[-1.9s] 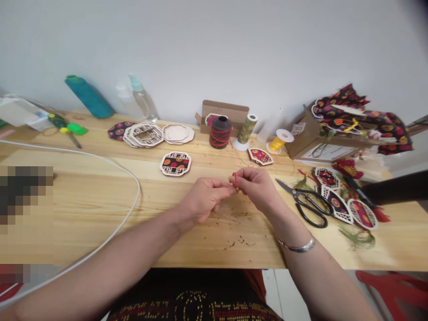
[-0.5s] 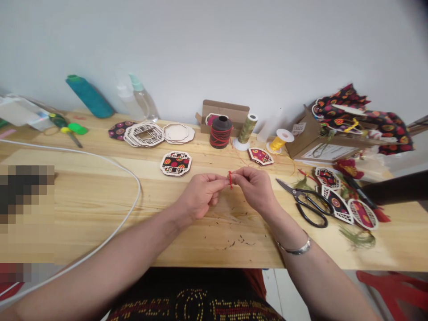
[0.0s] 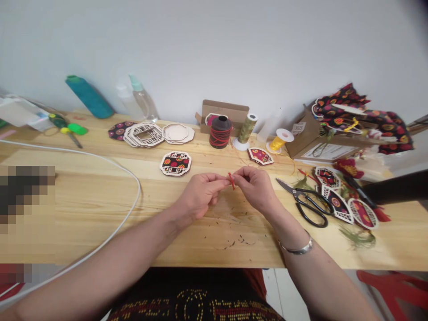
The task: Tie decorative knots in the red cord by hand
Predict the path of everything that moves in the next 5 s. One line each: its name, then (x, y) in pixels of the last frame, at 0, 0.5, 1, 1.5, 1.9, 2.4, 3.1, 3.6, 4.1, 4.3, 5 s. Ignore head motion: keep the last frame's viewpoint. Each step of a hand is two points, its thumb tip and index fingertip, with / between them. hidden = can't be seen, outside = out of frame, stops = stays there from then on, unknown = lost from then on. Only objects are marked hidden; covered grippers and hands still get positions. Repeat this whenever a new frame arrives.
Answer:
short red cord: (231, 179) (237, 172) (236, 173) (237, 172) (240, 172) (243, 170) (239, 175) (237, 176) (236, 178) (236, 178) (230, 177)
left hand: (233, 181)/(232, 184) (230, 175)/(231, 177) (232, 178)/(232, 178) (233, 178)/(231, 178) (236, 188)/(236, 189) (233, 189)/(238, 190) (224, 179)/(227, 167) (233, 181)/(238, 177) (234, 182)/(235, 181) (235, 182)/(235, 181) (228, 176)/(227, 179)
right hand: (230, 176)/(232, 183) (235, 170)/(239, 179) (237, 169)/(238, 176) (237, 169)/(238, 177) (236, 167)/(239, 178) (237, 166)/(242, 177) (232, 169)/(239, 178) (228, 171)/(236, 180) (226, 173)/(236, 181) (227, 174)/(236, 180) (229, 176)/(229, 182)

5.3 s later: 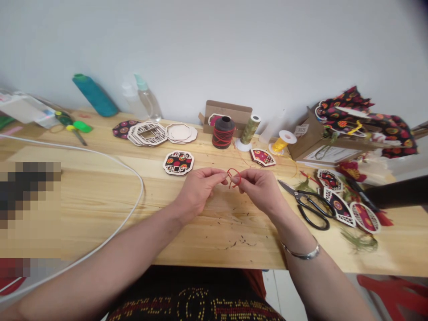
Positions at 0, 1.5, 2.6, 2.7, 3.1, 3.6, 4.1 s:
short red cord: (231, 177) (229, 184) (235, 184) (235, 184) (238, 180) (241, 178) (240, 176)
left hand: (229, 173)/(230, 176) (235, 179)/(235, 181) (235, 180)/(235, 183) (236, 180)/(235, 185) (234, 177)/(234, 181) (236, 184)/(236, 186) (232, 188)/(237, 189)
right hand: (231, 178)/(234, 187) (231, 178)/(232, 178) (231, 176)/(235, 181) (232, 176)/(236, 182) (238, 173)/(240, 179) stops

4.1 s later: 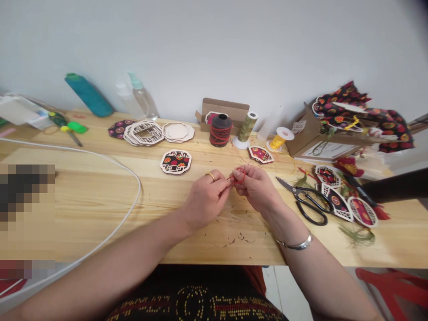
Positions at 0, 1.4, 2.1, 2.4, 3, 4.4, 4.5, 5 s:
short red cord: (237, 174) (235, 182) (235, 183) (237, 181) (238, 176) (234, 181) stops
left hand: (229, 186)/(235, 187) (232, 178)/(233, 178) (231, 181)/(232, 181) (233, 180)/(231, 184) (235, 183)/(234, 185) (224, 170)/(228, 175) (220, 169)/(225, 166) (231, 181)/(234, 172)

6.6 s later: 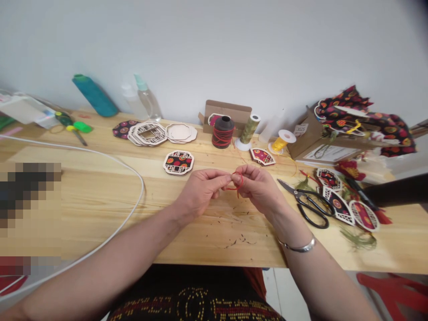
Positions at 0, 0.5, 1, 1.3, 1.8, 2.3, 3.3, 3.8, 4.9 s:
short red cord: (239, 183) (238, 180) (235, 173) (231, 168) (229, 168) (228, 167) (236, 167) (237, 167) (239, 168)
left hand: (235, 177)/(236, 178) (238, 182)/(237, 185) (234, 177)/(234, 179) (230, 173)/(228, 175) (229, 172)/(229, 176) (229, 173)/(227, 175) (234, 178)/(235, 180) (234, 180)/(236, 184) (237, 180)/(237, 183)
right hand: (232, 176)/(237, 175) (239, 168)/(236, 173) (237, 167)/(235, 177) (232, 174)/(234, 182) (230, 177)/(232, 184) (231, 185)/(228, 194) (225, 183)/(222, 176) (229, 180)/(223, 177) (232, 176)/(233, 182)

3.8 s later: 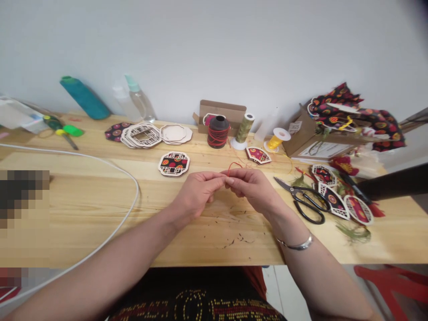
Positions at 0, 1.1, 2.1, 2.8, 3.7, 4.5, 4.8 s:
left hand: (230, 179)/(231, 184) (232, 179)/(233, 182) (227, 173)/(226, 173) (230, 187)/(232, 187) (228, 181)/(233, 180) (232, 182)/(235, 181) (233, 184)/(235, 184)
right hand: (224, 180)/(218, 177) (227, 175)/(229, 182) (232, 171)/(232, 176) (233, 170)/(237, 177) (226, 176)/(230, 181) (230, 177)/(235, 179) (231, 181)/(236, 182)

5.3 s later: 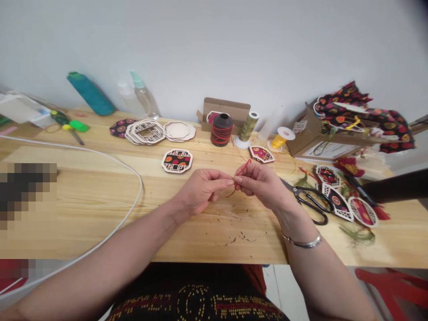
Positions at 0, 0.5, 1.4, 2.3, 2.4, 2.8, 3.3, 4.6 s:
short red cord: (241, 171) (242, 172) (227, 167) (230, 169) (231, 170) (231, 178) (232, 176) (240, 167)
left hand: (236, 181)/(237, 184) (237, 184)/(237, 184) (227, 170)/(226, 170) (230, 173)/(229, 175) (232, 176)/(232, 177) (235, 180)/(236, 181) (236, 180)/(236, 181) (234, 185)/(238, 186)
right hand: (233, 178)/(237, 180) (235, 180)/(240, 183) (230, 176)/(227, 179) (228, 173)/(228, 172) (229, 172)/(230, 174) (230, 171)/(235, 179) (231, 172)/(232, 180) (237, 170)/(236, 175)

